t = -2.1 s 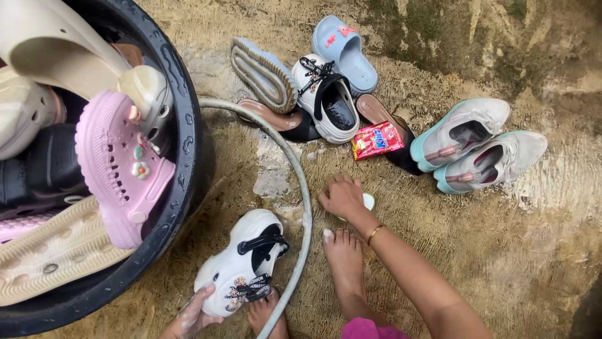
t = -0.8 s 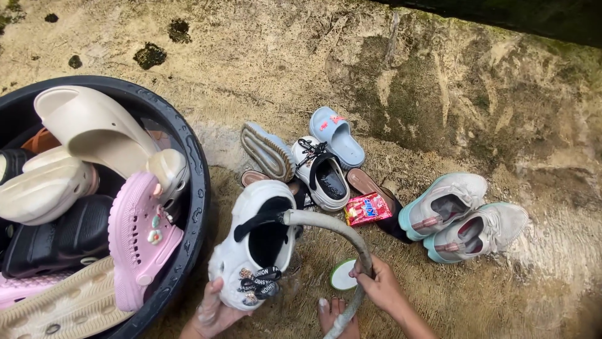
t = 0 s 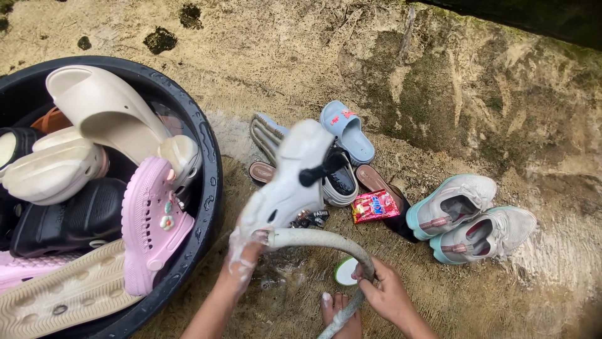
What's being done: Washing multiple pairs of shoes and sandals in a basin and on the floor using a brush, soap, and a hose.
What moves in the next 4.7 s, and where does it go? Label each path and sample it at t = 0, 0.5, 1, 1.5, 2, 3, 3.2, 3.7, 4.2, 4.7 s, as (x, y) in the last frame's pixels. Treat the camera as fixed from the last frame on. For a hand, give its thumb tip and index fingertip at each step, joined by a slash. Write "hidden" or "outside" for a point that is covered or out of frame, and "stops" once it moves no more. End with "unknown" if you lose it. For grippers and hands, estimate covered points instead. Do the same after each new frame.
white clog with black strap and bow: (288, 183) (285, 208) (294, 218) (281, 239) (292, 258) (276, 288) (281, 286) (281, 277) (269, 251) (273, 254)
grey water hose: (360, 256) (375, 250) (342, 299) (361, 273) (345, 315) (366, 292) (369, 293) (374, 292) (321, 322) (332, 310)
left hand: (269, 234)/(268, 205) (287, 260)/(255, 210) (289, 272)/(278, 224) (277, 259)/(265, 218) (248, 252)/(253, 251) (230, 253)/(259, 260) (232, 255)/(260, 262) (230, 255)/(258, 261) (223, 254)/(227, 258) (221, 264)/(230, 263)
right hand: (362, 280)/(359, 275) (374, 275)/(370, 268) (331, 259)/(331, 213) (286, 291)/(250, 289) (347, 274)/(321, 257) (304, 334)/(277, 331) outside/(296, 332) (312, 328)/(306, 312) (328, 303)/(298, 289) (351, 281)/(330, 260)

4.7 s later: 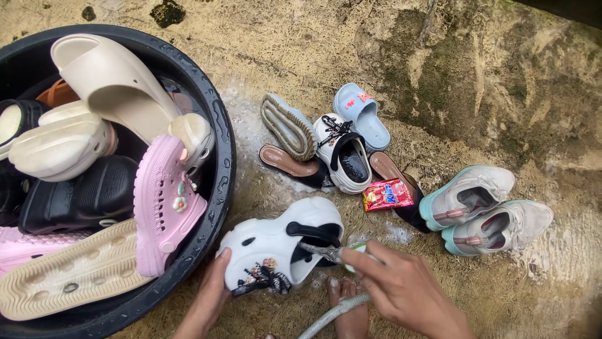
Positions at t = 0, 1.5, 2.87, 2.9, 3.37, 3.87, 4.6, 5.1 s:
white clog with black strap and bow: (280, 245) (281, 253) (280, 234) (281, 234) (279, 234) (291, 254) (285, 260) (286, 258)
grey water hose: (342, 307) (352, 302) (343, 306) (343, 306) (337, 315) (342, 305) (338, 297) (341, 293)
left hand: (228, 251)/(236, 251) (215, 252)/(246, 250) (230, 247)/(261, 251) (231, 247)/(262, 251) (229, 253)/(266, 254) (270, 317)/(261, 268) (254, 302)/(242, 296) (242, 303)/(222, 277)
right hand: (363, 279)/(343, 256) (378, 262)/(367, 241) (322, 254)/(321, 235) (320, 253)/(318, 235) (305, 265)/(306, 243) (344, 258)/(336, 234) (361, 264)/(362, 250) (361, 279)/(363, 263)

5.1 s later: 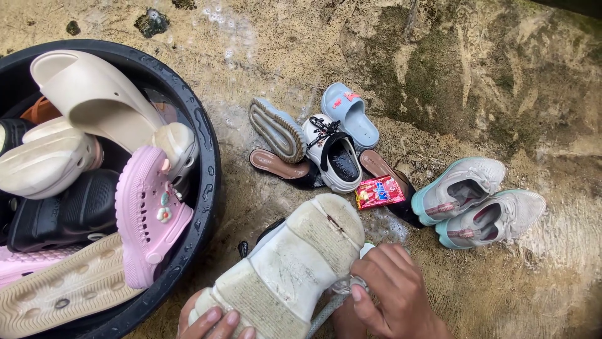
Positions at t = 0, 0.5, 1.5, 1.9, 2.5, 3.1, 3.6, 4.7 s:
white clog with black strap and bow: (282, 268) (281, 267) (280, 263) (287, 267) (294, 275) (290, 271) (290, 269) (288, 263)
grey water hose: (335, 301) (328, 311) (329, 321) (337, 306) (350, 281) outside outside (328, 323)
right hand: (354, 286)/(355, 269) (338, 300)/(342, 280) (275, 306)/(271, 308) unknown

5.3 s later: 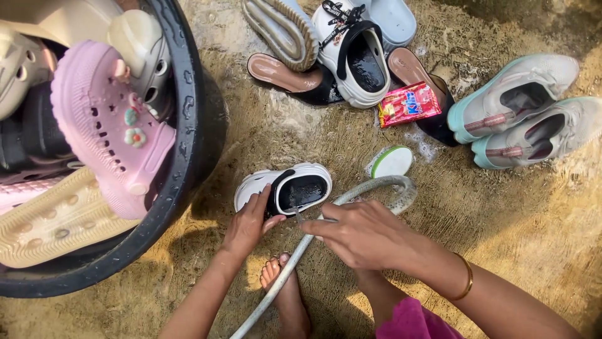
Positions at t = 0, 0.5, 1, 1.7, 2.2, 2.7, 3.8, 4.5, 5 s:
white clog with black strap and bow: (284, 190) (284, 195) (280, 196) (293, 189) (293, 192) (282, 180) (282, 202) (261, 192) (259, 182)
grey water hose: (343, 199) (357, 196) (353, 194) (353, 195) (295, 260) (298, 248) (316, 238) (325, 234) (321, 239)
left hand: (282, 220)/(266, 186) (263, 212)/(262, 207) (264, 221)/(264, 209) (267, 212)/(255, 187) (287, 221)/(273, 181) (280, 209)/(256, 176) (267, 181)/(269, 186) (257, 222)/(256, 201) (235, 210)/(233, 200)
right hand: (328, 235)/(305, 229) (313, 228)/(292, 220) (301, 246)/(275, 231) (280, 231)/(271, 219) (286, 229)/(275, 222) (303, 214)/(287, 205) (326, 197)/(308, 183) (332, 183)/(318, 170) (319, 191)/(301, 182)

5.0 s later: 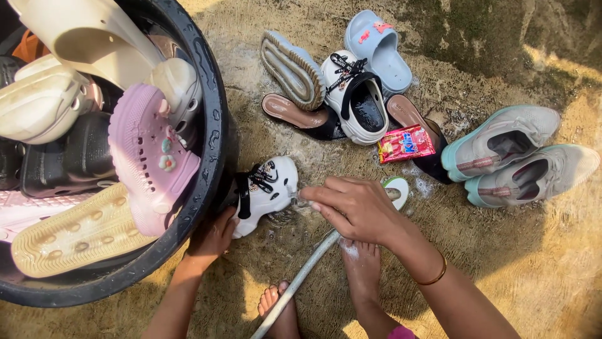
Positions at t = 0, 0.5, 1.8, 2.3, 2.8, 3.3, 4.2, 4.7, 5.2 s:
white clog with black strap and bow: (261, 194) (269, 197) (220, 243) (30, 237) (46, 205) (41, 210) (48, 216) (75, 205) outside
grey water hose: (323, 249) (315, 259) (326, 276) outside (232, 198) (240, 201) (266, 195) (284, 190) (251, 194)
pink clog with charms: (150, 157) (150, 157) (150, 157) (150, 157) (129, 202) (138, 207) (170, 207) (193, 190) (129, 167)
left hand: (237, 221)/(235, 211) (259, 219)/(256, 209) (180, 328)/(200, 267) (3, 276)/outside (73, 223)/(5, 179) (71, 234)/outside (77, 255)/(31, 220) (96, 229)/(74, 206) outside
right hand: (321, 203)/(304, 195) (305, 216)/(293, 210) (349, 240)/(336, 225) (244, 248)/(235, 230) (126, 217)/(121, 183) (152, 218)/(142, 189) (173, 214)/(167, 202) (176, 194)/(181, 194) (142, 183)/(132, 181)

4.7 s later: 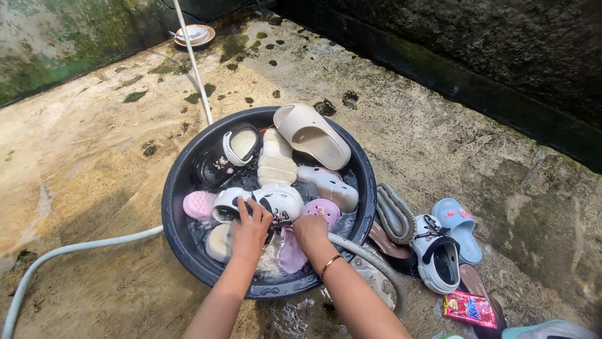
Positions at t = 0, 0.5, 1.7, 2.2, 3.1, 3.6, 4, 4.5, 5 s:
white clog with black strap and bow: (259, 204) (232, 171) (260, 211) (260, 216) (257, 214) (258, 219) (258, 218) (250, 193) (242, 204)
grey water hose: (376, 262) (387, 242) (339, 290) (337, 289) (344, 287) (343, 278) (341, 277) (386, 240) (393, 252)
pink clog with charms: (308, 233) (314, 195) (298, 217) (295, 219) (308, 213) (342, 202) (342, 202) (311, 186) (307, 204)
left hand: (256, 224)/(260, 204) (231, 192)/(208, 166) (237, 208)/(257, 205) (240, 213)/(259, 208) (235, 212)/(236, 197) (241, 214)/(228, 197) (242, 213)/(227, 197) (282, 226)/(263, 185) (262, 236)/(246, 197)
right hand: (302, 229)/(302, 231) (327, 207)/(325, 204) (323, 225)/(324, 213) (320, 227)/(320, 216) (324, 207)/(326, 193) (350, 201)/(347, 193) (350, 202)/(346, 192) (323, 215)/(321, 175) (320, 217)/(314, 201)

